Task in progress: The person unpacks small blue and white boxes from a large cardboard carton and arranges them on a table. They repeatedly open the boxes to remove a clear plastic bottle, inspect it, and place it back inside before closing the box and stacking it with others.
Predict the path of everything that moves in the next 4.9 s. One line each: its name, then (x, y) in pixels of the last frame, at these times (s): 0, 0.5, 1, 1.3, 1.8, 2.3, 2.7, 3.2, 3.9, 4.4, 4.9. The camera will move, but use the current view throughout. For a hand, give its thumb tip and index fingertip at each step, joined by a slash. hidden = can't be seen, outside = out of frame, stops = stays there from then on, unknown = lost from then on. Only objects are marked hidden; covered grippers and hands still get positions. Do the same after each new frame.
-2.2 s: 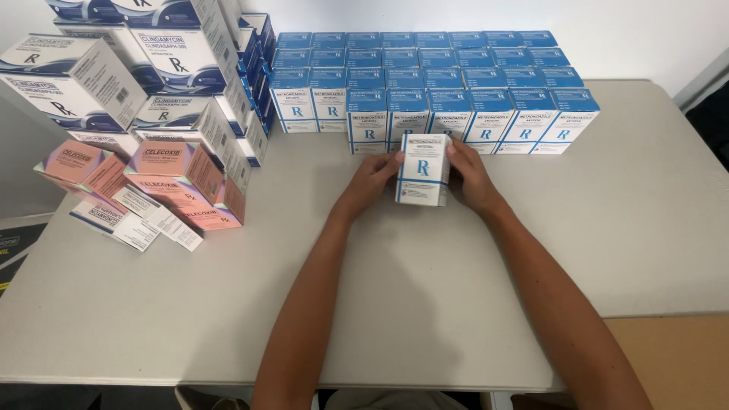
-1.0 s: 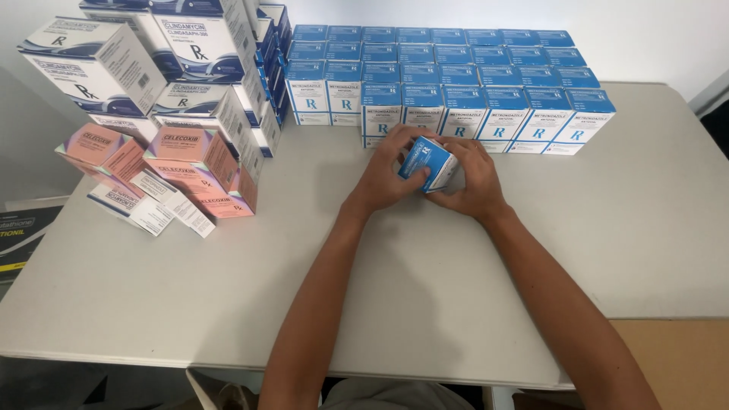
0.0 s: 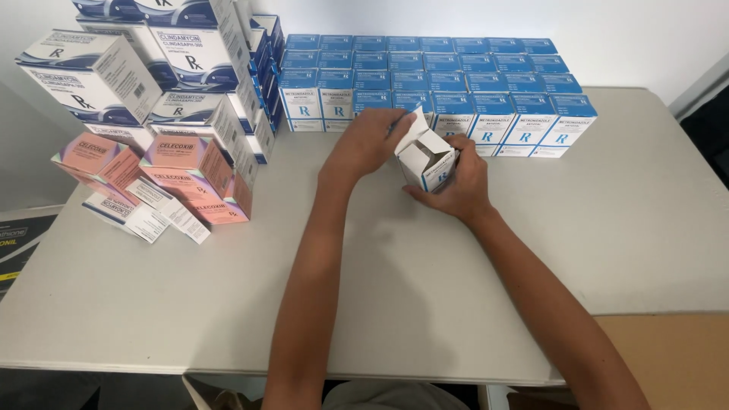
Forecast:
blue and white medicine box: (428, 162) (432, 171) (432, 172) (434, 175) (433, 174) (431, 183) (429, 182) (430, 177) (429, 178) stops
left hand: (412, 117)/(405, 129) (424, 124)/(423, 113) (424, 128)/(425, 121) (430, 123)/(432, 118) (430, 121)/(424, 110) (431, 147)/(420, 143) (424, 195)/(419, 150) (428, 186)/(419, 149) (417, 153)/(394, 148) (412, 157)/(396, 160) (422, 165)/(423, 156)
right hand: (407, 187)/(445, 142) (440, 115)/(442, 107) (440, 121)/(438, 121) (443, 118)/(444, 122) (440, 112)/(441, 118) (445, 143)/(442, 141) (434, 158)/(439, 152) (431, 184)/(443, 160) (465, 159)/(457, 144) (450, 160)/(462, 171) (443, 194)/(437, 147)

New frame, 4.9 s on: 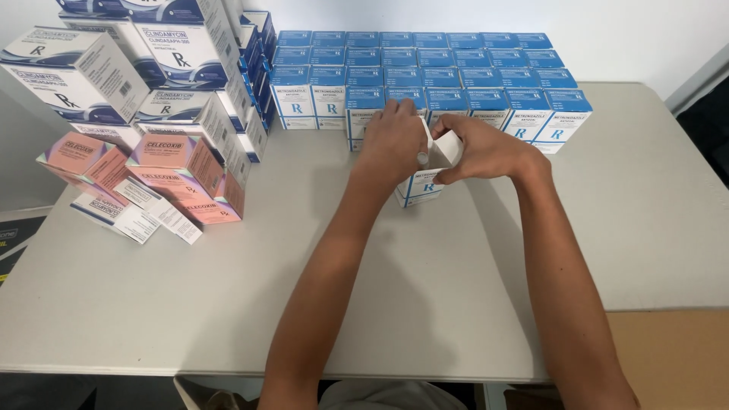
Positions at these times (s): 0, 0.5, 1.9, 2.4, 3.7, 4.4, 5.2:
blue and white medicine box: (425, 177) (419, 177) (410, 174) stops
clear plastic bottle: (423, 158) (424, 138) (436, 78) (431, 77) (407, 64) (416, 61) (336, 95)
left hand: (417, 158)/(418, 149) (425, 124)/(425, 110) (423, 85)/(421, 71) (437, 78)/(417, 90) (388, 43)/(400, 28) (416, 78)/(409, 36) (339, 113)/(337, 65)
right hand: (438, 187)/(432, 139) (441, 189)/(432, 133) (461, 79)/(443, 58) (411, 102)/(447, 50) (410, 103)/(441, 68) (411, 105)/(441, 45) (366, 102)/(372, 53)

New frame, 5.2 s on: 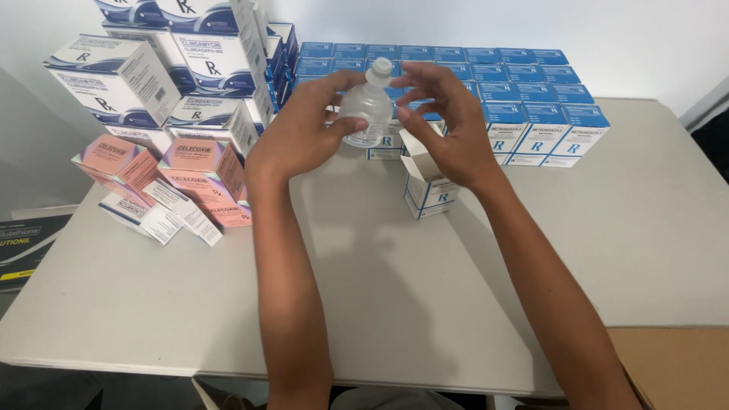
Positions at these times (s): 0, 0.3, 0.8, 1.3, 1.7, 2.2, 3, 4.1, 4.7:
blue and white medicine box: (432, 188) (432, 188) (432, 188) (444, 190) stops
clear plastic bottle: (367, 109) (374, 113) (443, 141) (446, 149) (449, 161) (449, 164) (449, 170) hidden hidden
left hand: (368, 126)/(369, 81) (379, 125)/(360, 88) (453, 163)/(437, 112) (444, 179)/(441, 130) (447, 189)/(449, 138) (444, 201)/(429, 177) (425, 147)/(453, 103) (439, 172)/(450, 122) (438, 184)/(436, 163)
right hand: (395, 116)/(402, 72) (386, 118)/(388, 77) (461, 155)/(457, 123) (461, 178)/(459, 132) (459, 201)/(457, 144) (460, 205)/(457, 154) (471, 190)/(451, 142) (466, 160)/(482, 145) (462, 190)/(462, 173)

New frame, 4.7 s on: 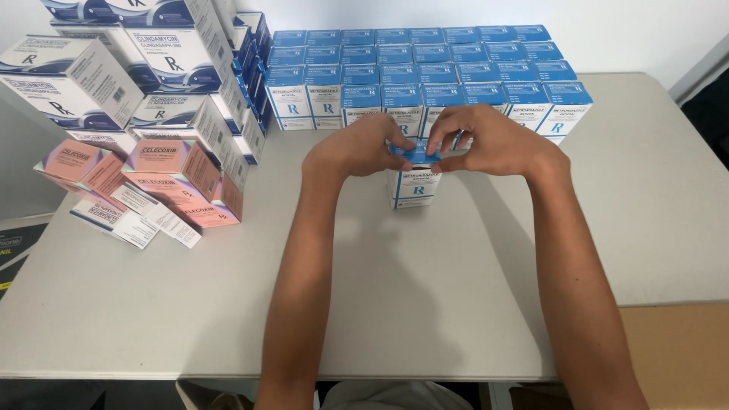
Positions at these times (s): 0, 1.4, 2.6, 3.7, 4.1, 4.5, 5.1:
blue and white medicine box: (415, 178) (322, 173) (308, 123) (312, 114) (332, 124) stops
left hand: (409, 169)/(408, 147) (315, 179)/(313, 139) (295, 117)/(285, 102) (337, 144)/(289, 112) (365, 124)/(331, 95) (594, 131)/(596, 81) outside
right hand: (432, 175)/(432, 157) (339, 163)/(330, 158) (323, 118)/(304, 107) (341, 137)/(313, 98) (410, 106)/(402, 82) (665, 127)/(692, 93) outside

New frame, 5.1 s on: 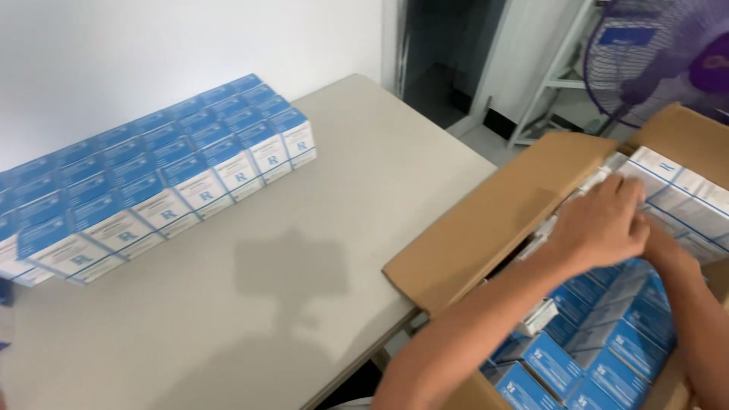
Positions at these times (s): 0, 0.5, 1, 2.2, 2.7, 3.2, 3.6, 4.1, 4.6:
blue and white medicine box: hidden hidden hidden (625, 239) (663, 239) (561, 110) (251, 159) (184, 235) (187, 241)
left hand: (642, 221)/(636, 196) (581, 279)/(582, 239) (582, 283)/(567, 234) (622, 251)/(625, 212) (667, 261)/(632, 203) (568, 145)/(526, 94) (234, 162)/(228, 145) (152, 233)/(160, 217) (143, 230)/(181, 235)
right hand: (613, 234)/(611, 224) (569, 262)/(565, 248) (570, 272)/(563, 251) (620, 229)/(628, 214) (698, 211)/(665, 206) (626, 109)/(577, 90) (256, 131)/(266, 139) (185, 209)/(185, 209) (197, 196)/(197, 218)

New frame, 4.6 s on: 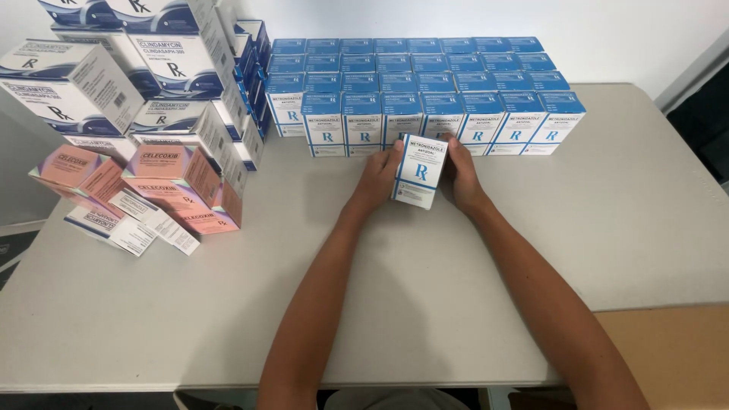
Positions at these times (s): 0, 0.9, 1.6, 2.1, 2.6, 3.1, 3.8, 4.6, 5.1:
blue and white medicine box: (419, 172) (426, 170) (430, 172) (439, 174) (420, 163) (416, 165) (411, 161) (408, 171) (408, 181)
left hand: (399, 144)/(414, 164) (408, 159)/(415, 149) (427, 186)/(431, 141) (435, 175)/(435, 153) (406, 127)/(405, 103) (414, 127)/(406, 122) (408, 115)/(404, 114) (399, 121)/(399, 96) (403, 191)/(400, 145)
right hand: (455, 139)/(436, 156) (407, 183)/(438, 142) (404, 196)/(441, 147) (403, 195)/(441, 150) (406, 193)/(436, 142) (400, 154)/(434, 120) (420, 112)/(420, 113) (423, 106)/(429, 98) (425, 149)/(427, 162)

